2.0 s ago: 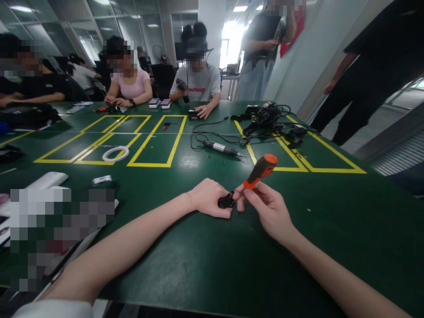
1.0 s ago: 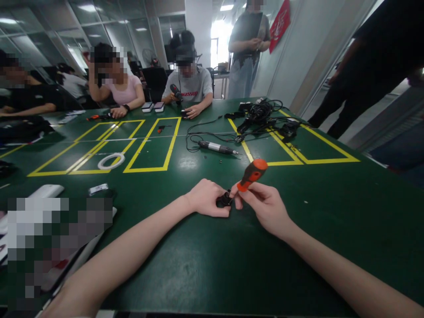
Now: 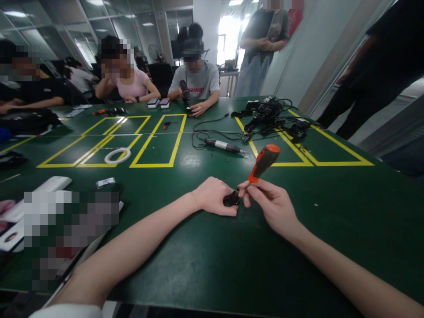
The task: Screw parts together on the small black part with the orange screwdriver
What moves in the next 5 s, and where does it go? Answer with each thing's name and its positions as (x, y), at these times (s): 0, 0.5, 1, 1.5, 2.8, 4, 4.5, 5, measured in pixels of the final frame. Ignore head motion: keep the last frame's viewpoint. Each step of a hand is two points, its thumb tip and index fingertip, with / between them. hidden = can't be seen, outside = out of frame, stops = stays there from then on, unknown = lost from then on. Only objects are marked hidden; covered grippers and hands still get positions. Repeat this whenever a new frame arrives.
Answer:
orange and black screwdriver: (259, 169) (260, 175) (263, 176) (264, 178) (269, 171) (268, 174) (269, 175) (268, 179)
right hand: (247, 186)/(242, 194) (247, 189)/(243, 198) (248, 189)/(245, 197) (247, 190)/(248, 197) (253, 185)/(248, 190) stops

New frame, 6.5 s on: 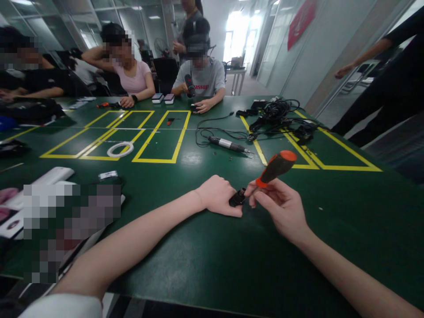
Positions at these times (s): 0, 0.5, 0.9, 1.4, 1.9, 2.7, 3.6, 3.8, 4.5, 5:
left hand: (242, 211)/(225, 202) (242, 210)/(225, 202) (241, 209)/(225, 201) (239, 208)/(225, 201) (240, 208)/(224, 201) (241, 208)/(225, 202) (242, 210)/(236, 196) (242, 209)/(235, 198) (245, 210)/(228, 199) (246, 210)/(228, 199)
right hand: (253, 191)/(251, 189) (254, 189)/(251, 189) (256, 186)/(249, 191) (257, 184)/(249, 190) (259, 184)/(250, 191) (254, 186)/(256, 191) (256, 185)/(251, 193) (254, 189)/(254, 189) (251, 189)/(254, 192) (250, 189)/(254, 192)

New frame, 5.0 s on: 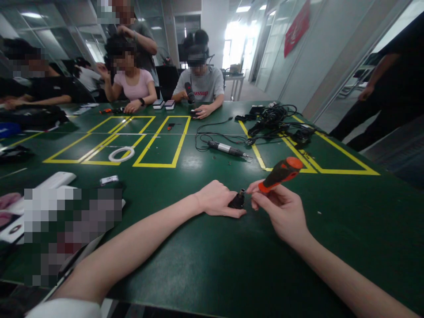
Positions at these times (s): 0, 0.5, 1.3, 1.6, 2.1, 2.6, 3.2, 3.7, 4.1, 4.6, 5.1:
left hand: (246, 214)/(228, 204) (246, 214)/(228, 203) (242, 214)/(235, 204) (240, 211)/(234, 205) (235, 211)/(236, 204) (234, 218)/(236, 207) (235, 211)/(233, 201) (238, 208)/(236, 199) (241, 206)/(243, 193) (240, 210)/(241, 197) (238, 215)/(237, 199)

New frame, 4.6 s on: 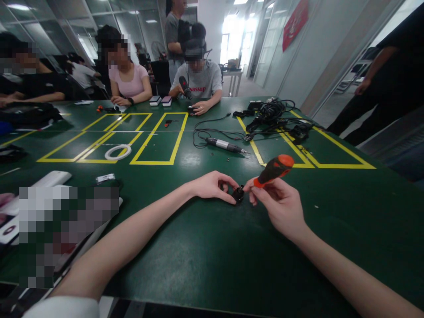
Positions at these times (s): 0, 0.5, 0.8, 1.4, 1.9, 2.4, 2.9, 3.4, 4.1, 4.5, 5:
right hand: (249, 186)/(250, 189) (249, 186)/(251, 190) (252, 186)/(250, 188) (246, 188)/(250, 192) (246, 190)/(250, 195) (248, 188)/(248, 192) (247, 188)/(248, 193) (244, 190)/(247, 194) (247, 187)/(247, 188) (254, 185)/(251, 189) (253, 187)/(245, 197)

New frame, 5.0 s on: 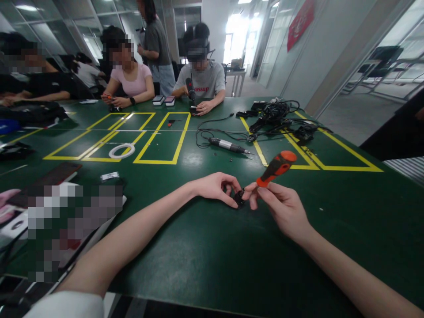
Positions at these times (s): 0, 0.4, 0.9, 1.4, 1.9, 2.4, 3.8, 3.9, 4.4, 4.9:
orange and black screwdriver: (270, 173) (272, 174) (275, 168) (243, 203) (246, 198) (242, 202) (275, 165) (274, 166) (294, 172) (288, 175)
small black part: (238, 198) (240, 196) (241, 194) (242, 187) (242, 188) (241, 187) (229, 181) (232, 183) (239, 188) (241, 191)
left hand: (239, 211)/(238, 197) (240, 211)/(239, 196) (241, 208)/(241, 197) (239, 203)/(238, 195) (239, 201)/(237, 195) (239, 199)/(238, 195) (232, 193)/(237, 184) (234, 194)/(238, 180) (238, 200)/(241, 189) (238, 203)/(245, 191)
right hand: (257, 187)/(249, 197) (252, 188)/(251, 194) (256, 179)/(254, 188) (245, 196)/(246, 199) (246, 195)/(246, 197) (248, 194)/(245, 196) (256, 175)/(253, 185) (255, 177)/(253, 186) (263, 181)/(256, 186) (258, 184)/(252, 191)

